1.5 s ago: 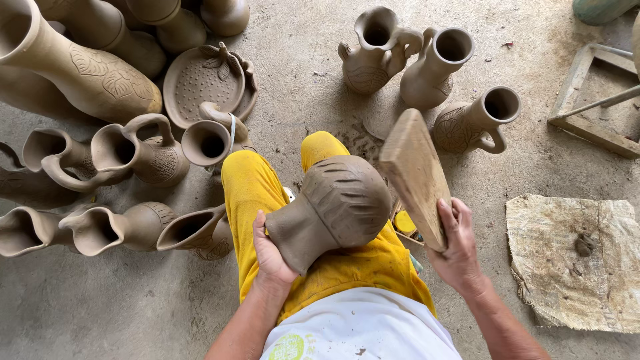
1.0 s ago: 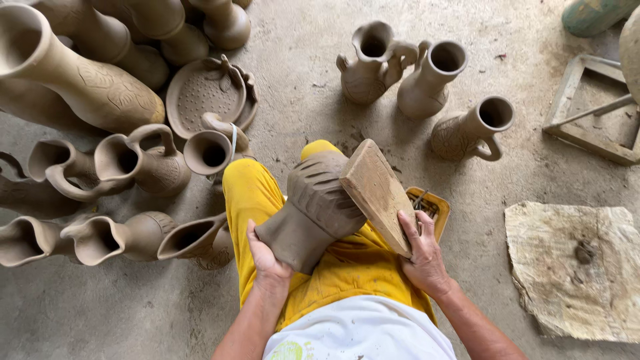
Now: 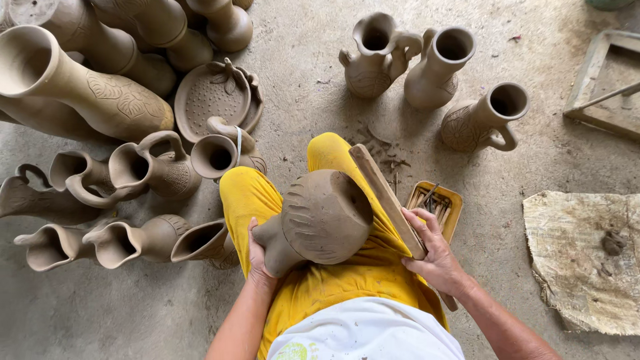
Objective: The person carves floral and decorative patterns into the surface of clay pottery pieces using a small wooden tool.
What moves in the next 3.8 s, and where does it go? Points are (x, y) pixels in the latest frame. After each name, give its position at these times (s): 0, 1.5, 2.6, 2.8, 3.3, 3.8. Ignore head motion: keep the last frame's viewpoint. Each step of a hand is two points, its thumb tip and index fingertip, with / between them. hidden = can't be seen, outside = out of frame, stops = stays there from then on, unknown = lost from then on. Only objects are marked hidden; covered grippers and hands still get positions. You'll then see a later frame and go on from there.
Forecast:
ribbed clay vase with wavy rim: (316, 220) (336, 232) (330, 212) (334, 221) (320, 217) (320, 218)
wooden paddle: (392, 208) (399, 212) (399, 193) (394, 194) (379, 202) (373, 190)
left hand: (252, 218)/(291, 213) (278, 233)/(301, 224) (299, 243)/(312, 218) (277, 239)/(296, 221) (267, 228)/(283, 219) (264, 234)/(278, 222)
right hand: (407, 262)/(400, 211) (414, 271)/(404, 217) (414, 253)/(405, 199) (416, 255)/(401, 199) (407, 258)/(391, 214) (398, 246)/(384, 202)

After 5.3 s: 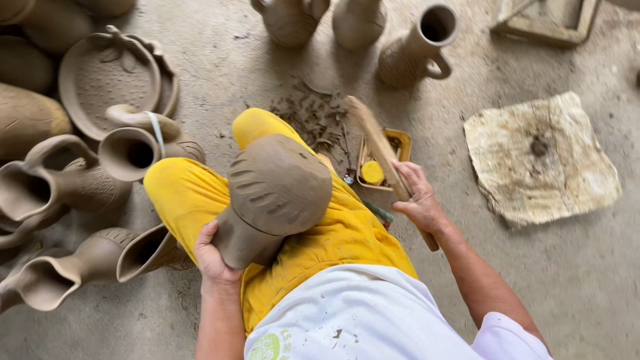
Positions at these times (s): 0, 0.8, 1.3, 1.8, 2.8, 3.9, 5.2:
ribbed clay vase with wavy rim: (272, 198) (285, 200) (337, 209) (368, 209) (465, 150) (436, 125) (452, 132)
wooden paddle: (385, 160) (421, 217) (414, 213) stops
clay pitcher with carved flower and leaves: (155, 253) (155, 253) (155, 253) (155, 253) (155, 253) (155, 253) (156, 232)
left hand: (215, 221)/(224, 212) (263, 223)/(259, 206) (323, 253)/(308, 247) (351, 278)/(348, 277) (133, 217)/(130, 214) (221, 233)/(225, 223) (169, 242)/(162, 242)
right hand: (394, 208)/(394, 163) (395, 237)/(418, 219) (421, 177)/(432, 148) (373, 250)/(366, 247) (464, 144)/(478, 146) (427, 100)/(435, 89) (319, 129)/(313, 123)

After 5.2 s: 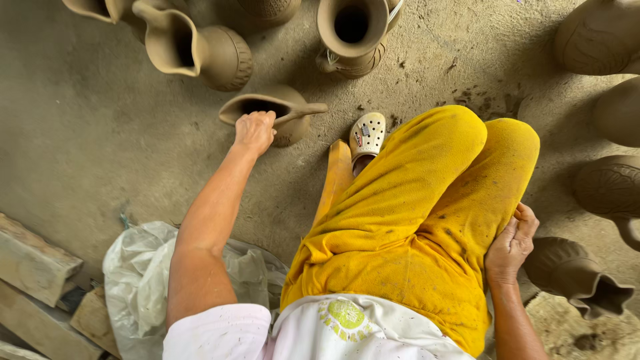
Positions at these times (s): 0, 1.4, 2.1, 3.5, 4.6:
clay pitcher with carved flower and leaves: (275, 114) (400, 279) (465, 311) (544, 315) (479, 249)
left hand: (274, 129)/(270, 124) (300, 202)/(313, 178) (437, 328)/(440, 306) (570, 334)/outside (510, 222)/(454, 191)
right hand: (515, 217)/(515, 204) (537, 320)/(491, 274) (544, 294)/(508, 253) (524, 305)/(560, 273) (468, 308)/(469, 307)

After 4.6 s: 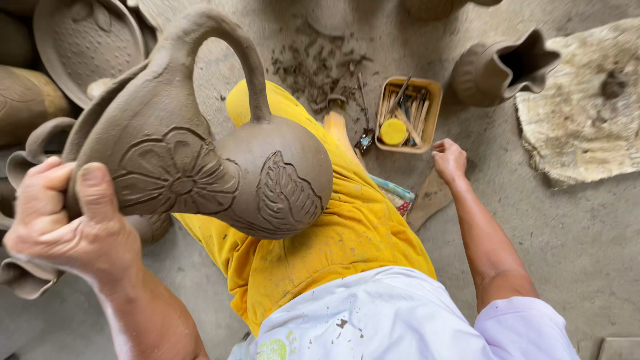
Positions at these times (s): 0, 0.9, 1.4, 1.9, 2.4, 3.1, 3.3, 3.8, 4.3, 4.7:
clay pitcher with carved flower and leaves: (210, 160) (223, 149) (219, 137) (239, 132) (252, 166) (241, 143) (240, 141) (242, 147) (247, 153) (247, 147)
small carving tool: hidden hidden hidden (339, 82) (375, 83) (332, 112) (329, 125) stops
left hand: (101, 160)/(91, 173) (99, 174)/(106, 186) (134, 174)/(121, 186) (215, 149)/(183, 149) (216, 156)/(182, 143) (224, 156)/(190, 146) (225, 155)/(193, 143) (227, 158)/(195, 146) (239, 163)/(203, 147) (235, 157)/(201, 142)
right hand: (433, 146)/(435, 144) (347, 103)/(350, 103) (362, 105)/(361, 92) (351, 92)/(343, 73) (378, 79)/(374, 83) (354, 117)/(334, 106) (351, 126)/(328, 116) (354, 131)/(327, 121) (353, 131)/(328, 120) (347, 133)/(326, 123)

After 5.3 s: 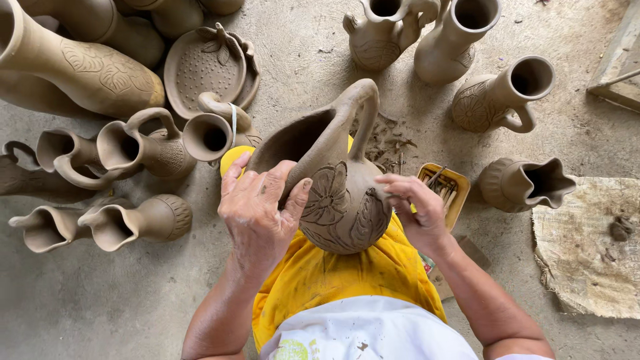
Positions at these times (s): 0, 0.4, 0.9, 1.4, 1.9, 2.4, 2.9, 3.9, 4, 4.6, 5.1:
clay pitcher with carved flower and leaves: (328, 180) (323, 186) (324, 187) (329, 186) (328, 179) (325, 173) (323, 175) (321, 172) (321, 170) (325, 167) (326, 165)
small carving tool: (381, 187) (412, 152) (379, 172) (374, 165) (369, 168) (374, 172) (365, 167) (347, 201) (352, 191) (366, 163) (364, 164)
left hand: (308, 179)/(291, 166) (303, 177)/(285, 159) (311, 177)/(309, 150) (311, 152)/(308, 126) (311, 138)/(306, 113) (306, 126)/(298, 102) (305, 124)/(301, 100) (305, 115)/(300, 90) (307, 115)/(302, 89) (308, 106)/(303, 84) (308, 104)/(301, 81)
right hand: (393, 195)/(388, 187) (417, 156)/(419, 158) (390, 181)/(383, 171) (387, 169)/(382, 163) (384, 173)/(379, 166) (383, 180)/(378, 173) (372, 172)/(368, 165) (356, 197)/(355, 194) (358, 185)/(355, 186) (376, 168)/(371, 160) (376, 167)/(370, 160)

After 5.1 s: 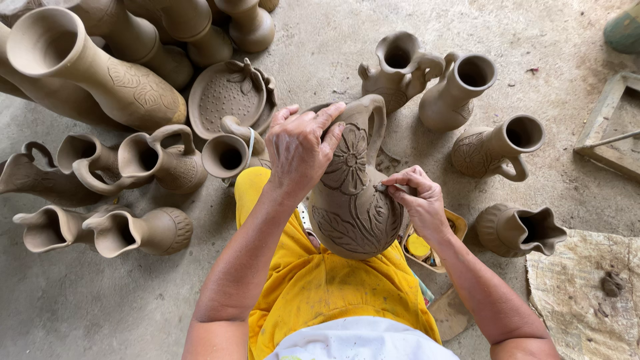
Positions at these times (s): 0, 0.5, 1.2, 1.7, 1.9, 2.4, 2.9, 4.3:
clay pitcher with carved flower and leaves: (352, 180) (351, 180) (349, 182) (347, 182) (349, 183) (349, 183) (351, 173) (339, 169)
small carving tool: (380, 187) (375, 206) (358, 198) (368, 217) (364, 195) (361, 208) (367, 200) hidden
left hand: (343, 124)/(340, 104) (345, 122)/(344, 103) (349, 122)/(346, 100) (352, 120)/(349, 99) (354, 120)/(352, 101) (356, 120)/(353, 100) (349, 109)/(345, 89) (319, 106)/(313, 86)
right hand: (390, 191)/(386, 184) (384, 206)/(380, 200) (368, 199)/(366, 193) (373, 217)/(373, 215) (374, 195)/(375, 190) (368, 208)/(368, 201) (378, 200)/(379, 192) (409, 195)/(411, 194)

